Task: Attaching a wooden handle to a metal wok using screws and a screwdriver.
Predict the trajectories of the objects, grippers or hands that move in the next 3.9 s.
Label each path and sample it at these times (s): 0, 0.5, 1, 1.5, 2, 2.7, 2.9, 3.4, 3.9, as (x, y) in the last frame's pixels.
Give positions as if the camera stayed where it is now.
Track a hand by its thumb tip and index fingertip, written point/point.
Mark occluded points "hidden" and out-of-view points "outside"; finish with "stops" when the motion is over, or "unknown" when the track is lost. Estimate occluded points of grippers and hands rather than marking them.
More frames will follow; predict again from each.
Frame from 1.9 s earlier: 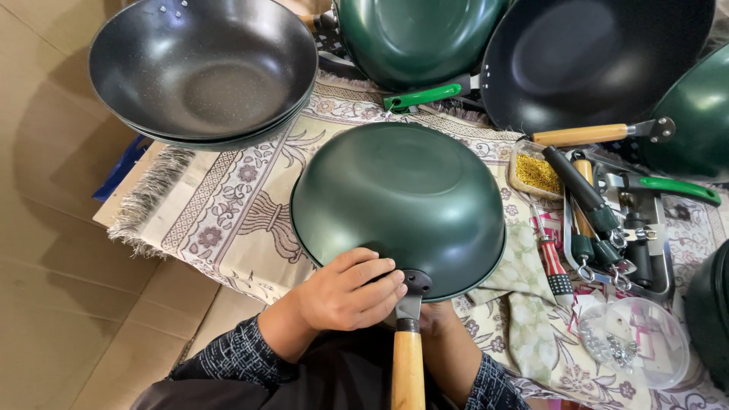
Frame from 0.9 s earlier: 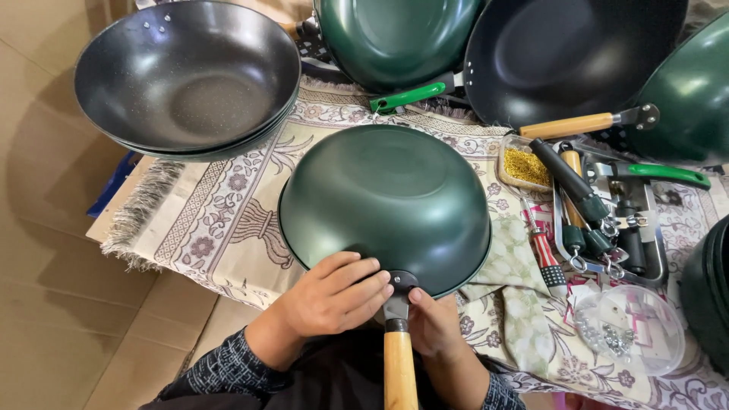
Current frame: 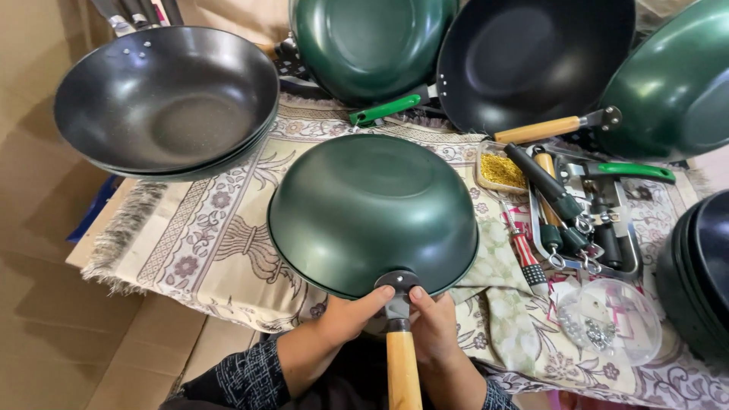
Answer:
upturned green wok: (374, 213) (388, 203) (387, 207) (388, 207) (383, 206) (383, 210) (376, 206) (369, 209) (367, 208)
wooden handle with metal bracket: (401, 353) (415, 343) (411, 349) (411, 352) (404, 352) (406, 363) (394, 356) (381, 362) (379, 360)
left hand: (390, 287)/(390, 263) (410, 269)/(408, 250) (405, 279)/(404, 260) (413, 278)/(409, 253) (400, 277)/(410, 268) (396, 277)/(406, 266) (386, 274)/(391, 259) (374, 282)/(379, 269) (371, 284)/(394, 283)
right hand: (413, 289)/(400, 274) (431, 275)/(432, 258) (423, 270)/(419, 262) (420, 270)/(421, 262) (418, 323)/(429, 309) (389, 380)/(404, 365) (383, 383)/(390, 362) (431, 351)/(436, 335) (482, 317)/(491, 305)

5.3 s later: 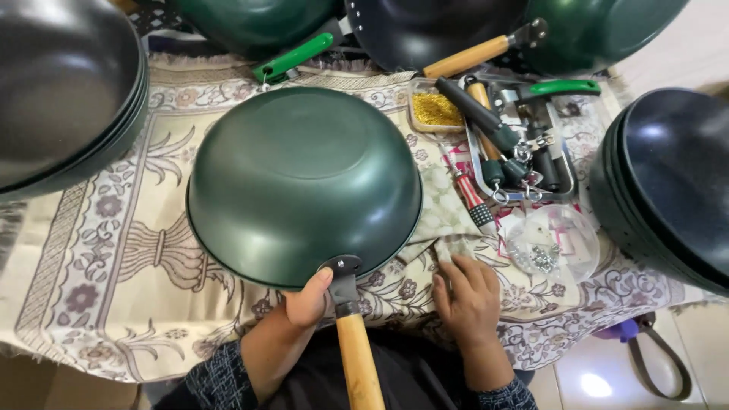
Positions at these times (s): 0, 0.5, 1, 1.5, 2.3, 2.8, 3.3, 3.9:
upturned green wok: (304, 186) (297, 193) (295, 194) (285, 194) (306, 191) stops
wooden handle with metal bracket: (357, 344) (350, 343) (344, 336) (331, 331) (362, 345) stops
round clear tub of screws: (552, 243) (552, 243) (543, 257) (536, 241) (547, 242) stops
left hand: (328, 270)/(352, 263) (326, 275)/(350, 269) (320, 275)/(346, 269) (307, 273)/(331, 264) (336, 272)/(334, 250) (336, 271)/(337, 250) (339, 270)/(341, 247) (335, 268)/(334, 242)
right hand: (438, 275)/(443, 262) (539, 281)/(546, 271) (513, 278)/(508, 267) (501, 258)/(501, 247) (395, 286)/(395, 277) (349, 278)/(348, 263) stops

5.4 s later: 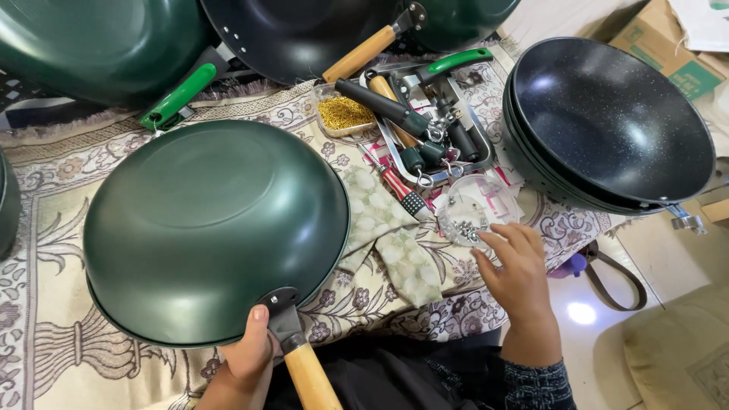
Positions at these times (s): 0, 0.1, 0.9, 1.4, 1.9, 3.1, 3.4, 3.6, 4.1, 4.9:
wooden handle with metal bracket: (305, 364) (305, 364) (305, 365) (310, 361) (316, 362) (310, 367) (310, 364) (309, 362) (312, 364) (332, 358)
red-handled screwdriver: (398, 186) (398, 186) (398, 186) (398, 182) (382, 185) (390, 188) stops
left hand: (259, 307)/(214, 284) (259, 307)/(212, 285) (256, 307)/(217, 287) (263, 303)/(226, 285) (267, 299)/(239, 280) (264, 307)/(226, 284) (263, 305)/(223, 281) (264, 303)/(226, 279) (267, 302)/(227, 280) (288, 287)/(283, 272)
right hand: (474, 251)/(482, 234) (480, 246)/(481, 239) (470, 244)/(478, 237) (394, 236)/(405, 203) (373, 239)/(372, 226) (483, 217)/(478, 207) (471, 234)/(465, 219) (481, 217)/(479, 217) (486, 209)/(484, 216) (342, 292)/(342, 282)

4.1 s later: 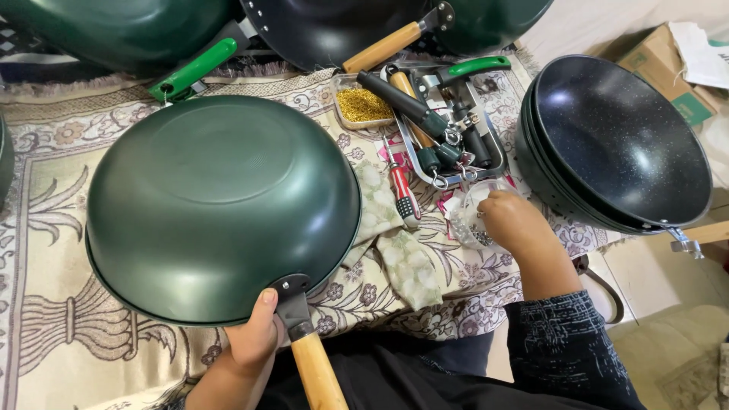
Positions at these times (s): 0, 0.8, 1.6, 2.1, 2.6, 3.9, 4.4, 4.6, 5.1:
upturned green wok: (223, 210) (235, 205) (204, 223) (208, 221) (225, 214) (228, 213) (225, 213) (225, 213) (218, 217)
wooden handle with metal bracket: (312, 356) (334, 352) (320, 366) (321, 367) (327, 364) stops
small silver nut: hidden hidden hidden (282, 295) (278, 301) (269, 308) (273, 303) (281, 303) hidden
left hand: (270, 291)/(230, 265) (294, 277)/(288, 261) (285, 284)/(288, 272) (286, 284)/(287, 267) (288, 282)/(292, 274) (288, 288)/(289, 269) stops
right hand: (492, 215)/(489, 223) (356, 286)/(357, 276) (288, 296)/(277, 296) (288, 299)/(288, 293) (288, 296)/(285, 293) (283, 308)/(275, 301) (274, 308)/(283, 296) (291, 310)/(284, 295) (294, 292)/(286, 297)

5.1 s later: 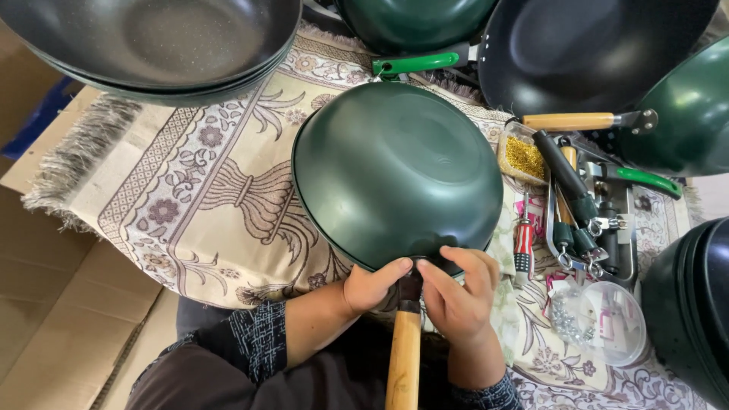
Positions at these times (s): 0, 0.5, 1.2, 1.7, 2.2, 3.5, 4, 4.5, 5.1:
upturned green wok: (398, 174) (397, 176) (397, 176) (397, 175) (393, 177) (396, 178) (400, 179) (417, 183) (448, 221)
wooden handle with metal bracket: (406, 341) (406, 342) (404, 341) (405, 341) (399, 342) (401, 343) (399, 340) (419, 356) (419, 356)
left hand: (407, 260)/(412, 245) (407, 260)/(412, 245) (406, 259)/(413, 246) (405, 258)/(410, 244) (398, 261)/(405, 241) (399, 260)/(406, 251) (393, 263)/(386, 236) (376, 299)/(384, 282) (421, 319)/(440, 311)
right hand: (432, 264)/(425, 264) (424, 269)/(424, 266) (424, 266)/(421, 264) (426, 267)/(423, 264) (423, 267)/(412, 267) (416, 280)/(407, 275) (446, 271)/(441, 261) (453, 264)/(465, 244) (464, 310)/(461, 277)

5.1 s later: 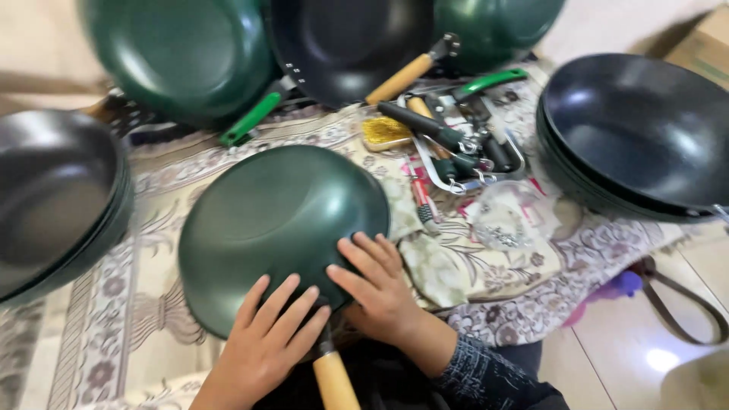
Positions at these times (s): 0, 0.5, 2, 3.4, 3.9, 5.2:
upturned green wok: (285, 236) (283, 238) (273, 233) (235, 243) (269, 235) (265, 240)
wooden handle with metal bracket: (331, 367) (331, 367) (331, 367) (307, 374) (289, 381) (295, 387)
left hand: (308, 328)/(326, 310) (299, 335)/(316, 310) (301, 329)/(310, 313) (280, 319)/(285, 314) (267, 323)/(274, 317) (275, 321)/(283, 321)
right hand: (346, 295)/(330, 270) (442, 242)/(442, 231) (490, 217)/(481, 211) (367, 291)/(363, 281) (360, 320)/(355, 308) (344, 295)/(337, 272)

